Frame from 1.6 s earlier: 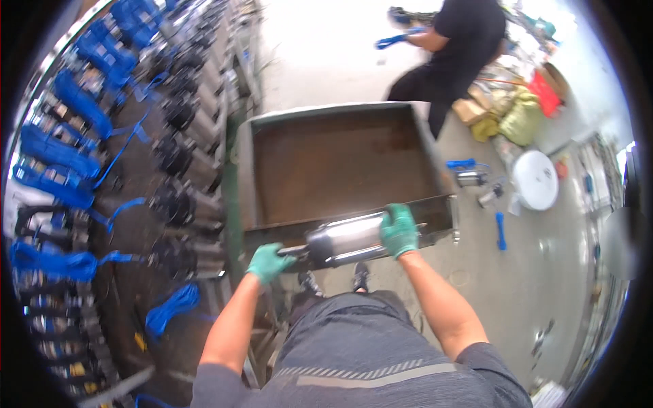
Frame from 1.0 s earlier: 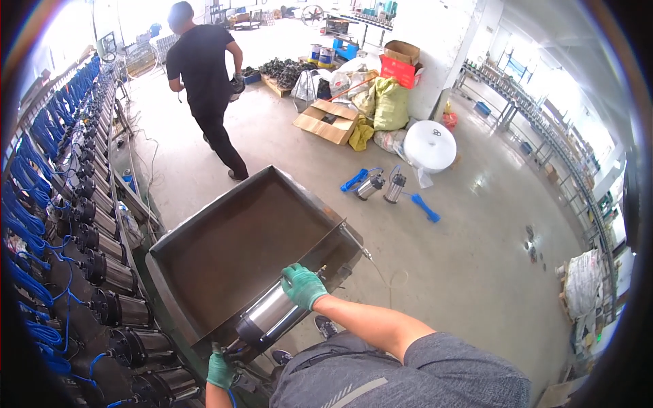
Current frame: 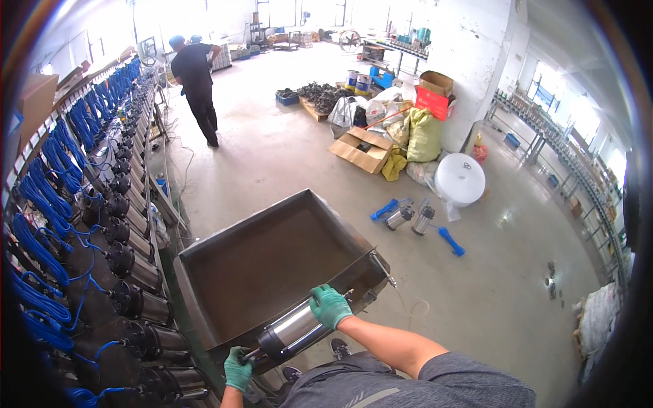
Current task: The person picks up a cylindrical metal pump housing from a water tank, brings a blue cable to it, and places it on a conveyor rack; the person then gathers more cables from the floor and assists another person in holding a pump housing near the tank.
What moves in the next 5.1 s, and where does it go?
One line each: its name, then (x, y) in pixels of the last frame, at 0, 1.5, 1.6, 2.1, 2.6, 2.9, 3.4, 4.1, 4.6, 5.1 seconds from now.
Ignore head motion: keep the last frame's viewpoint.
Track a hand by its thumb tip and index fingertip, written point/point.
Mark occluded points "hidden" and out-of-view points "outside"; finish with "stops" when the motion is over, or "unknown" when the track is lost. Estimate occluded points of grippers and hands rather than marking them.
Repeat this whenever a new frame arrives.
metal air chuck with clear hose: (384, 268) (384, 268) (384, 268) (384, 268) (384, 268) (384, 268) (381, 269) (226, 383) (234, 367) (237, 370)
left hand: (255, 358)/(245, 349) (256, 362)/(251, 361) (258, 363)/(249, 361) (254, 354)/(244, 350) (248, 359)/(238, 357) (242, 365)/(229, 350) (233, 361)/(216, 350) (199, 369)/(212, 371) (223, 356)/(232, 360) (226, 354)/(234, 362)
right hand: (314, 298)/(315, 292) (313, 299)/(314, 292) (313, 299)/(314, 293) (322, 293)/(322, 286) (313, 302)/(312, 294) (319, 302)/(317, 292) (383, 271)/(381, 278) (298, 342)/(291, 331) (307, 311)/(304, 303) (308, 310)/(304, 303)

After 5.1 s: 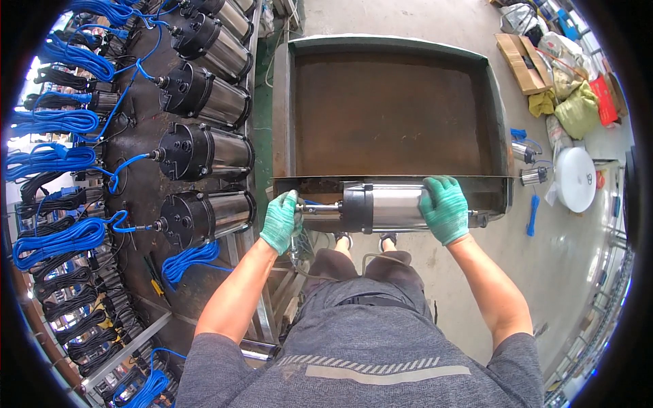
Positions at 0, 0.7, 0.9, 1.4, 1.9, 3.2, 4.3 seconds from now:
metal air chuck with clear hose: (297, 212) (294, 211) (285, 213) (457, 194) (494, 194) (515, 203) (515, 203)
coiled blue power cable: (190, 260) (190, 260) (190, 260) (190, 260) (190, 260) (190, 260) (214, 281)
dark air blow gun: hidden hidden hidden hidden hidden (522, 260) (491, 228)
left hand: (295, 190)/(299, 202) (291, 189)/(296, 200) (277, 189)/(284, 195) (464, 192)/(458, 169) (261, 230)/(255, 222) (262, 209)/(262, 214) (246, 253)/(216, 233)
right hand: (428, 192)/(429, 181) (423, 191)/(426, 181) (424, 194)/(426, 183) (470, 228)/(473, 217) (496, 211)/(500, 208) (531, 266)/(524, 267) (498, 221)/(491, 226)

